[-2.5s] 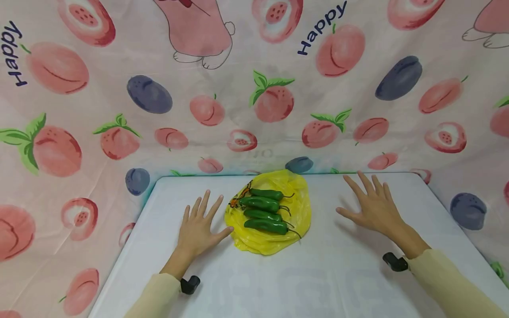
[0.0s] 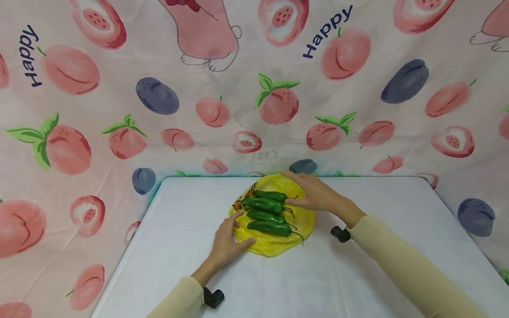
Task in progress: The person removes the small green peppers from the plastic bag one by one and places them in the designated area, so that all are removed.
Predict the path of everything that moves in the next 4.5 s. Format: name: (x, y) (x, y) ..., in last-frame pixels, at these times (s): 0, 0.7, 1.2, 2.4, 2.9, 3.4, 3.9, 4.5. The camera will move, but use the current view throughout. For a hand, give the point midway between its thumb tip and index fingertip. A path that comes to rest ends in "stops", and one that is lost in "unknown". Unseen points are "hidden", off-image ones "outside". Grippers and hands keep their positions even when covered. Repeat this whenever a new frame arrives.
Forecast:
green pepper: (263, 205) (263, 205) (261, 203) (261, 203) (261, 201) (268, 197) (271, 193) (273, 191)
left hand: (250, 224) (252, 227) (252, 233) stops
right hand: (285, 188) (265, 198) (261, 203) (262, 209) (264, 205) (268, 202) (272, 199) (275, 199)

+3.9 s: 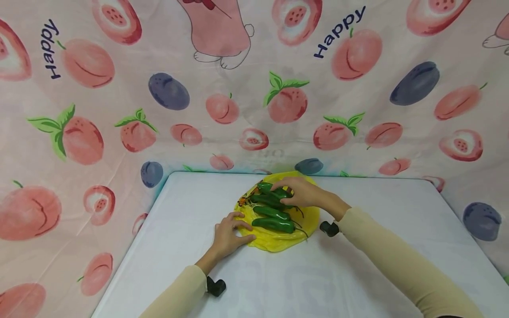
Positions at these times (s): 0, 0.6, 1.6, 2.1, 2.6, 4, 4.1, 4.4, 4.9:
green pepper: (276, 191) (278, 189) (300, 185) (312, 184) (322, 180) (339, 178) (340, 179) (341, 182) (338, 187)
right hand: (277, 197) (280, 196) (301, 190) (312, 186) (322, 181) (339, 179) (339, 180) (340, 182) (338, 185)

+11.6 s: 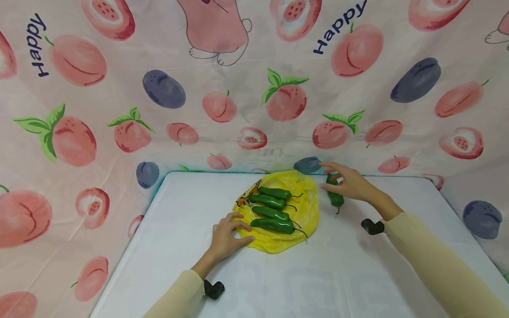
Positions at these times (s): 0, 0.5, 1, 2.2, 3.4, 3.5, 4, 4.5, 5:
right hand: (321, 176) (308, 174) (294, 173) (274, 184) (272, 192) (272, 192) (273, 194) stops

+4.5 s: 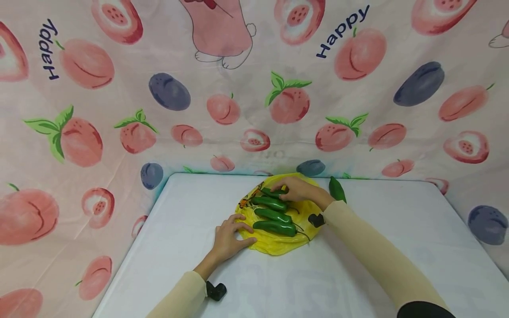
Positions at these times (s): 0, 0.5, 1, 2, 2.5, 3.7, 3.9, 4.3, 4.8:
green pepper: (275, 194) (277, 193) (281, 190) (283, 187) (287, 186) (317, 187) (323, 187) (333, 187) (351, 189)
right hand: (276, 195) (279, 196) (281, 191) (282, 186) (286, 185) (314, 184) (322, 184) (332, 185) (349, 187)

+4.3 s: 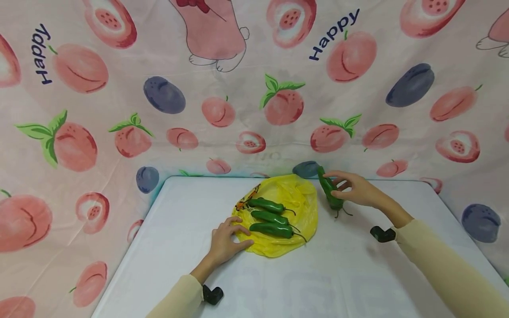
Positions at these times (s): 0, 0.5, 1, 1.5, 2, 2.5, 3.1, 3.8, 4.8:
green pepper: (328, 187) (346, 189) (354, 192) (353, 193) (351, 193) (350, 195) (348, 197) stops
right hand: (328, 186) (345, 187) (352, 189) (352, 190) (350, 188) (348, 190) (345, 193) stops

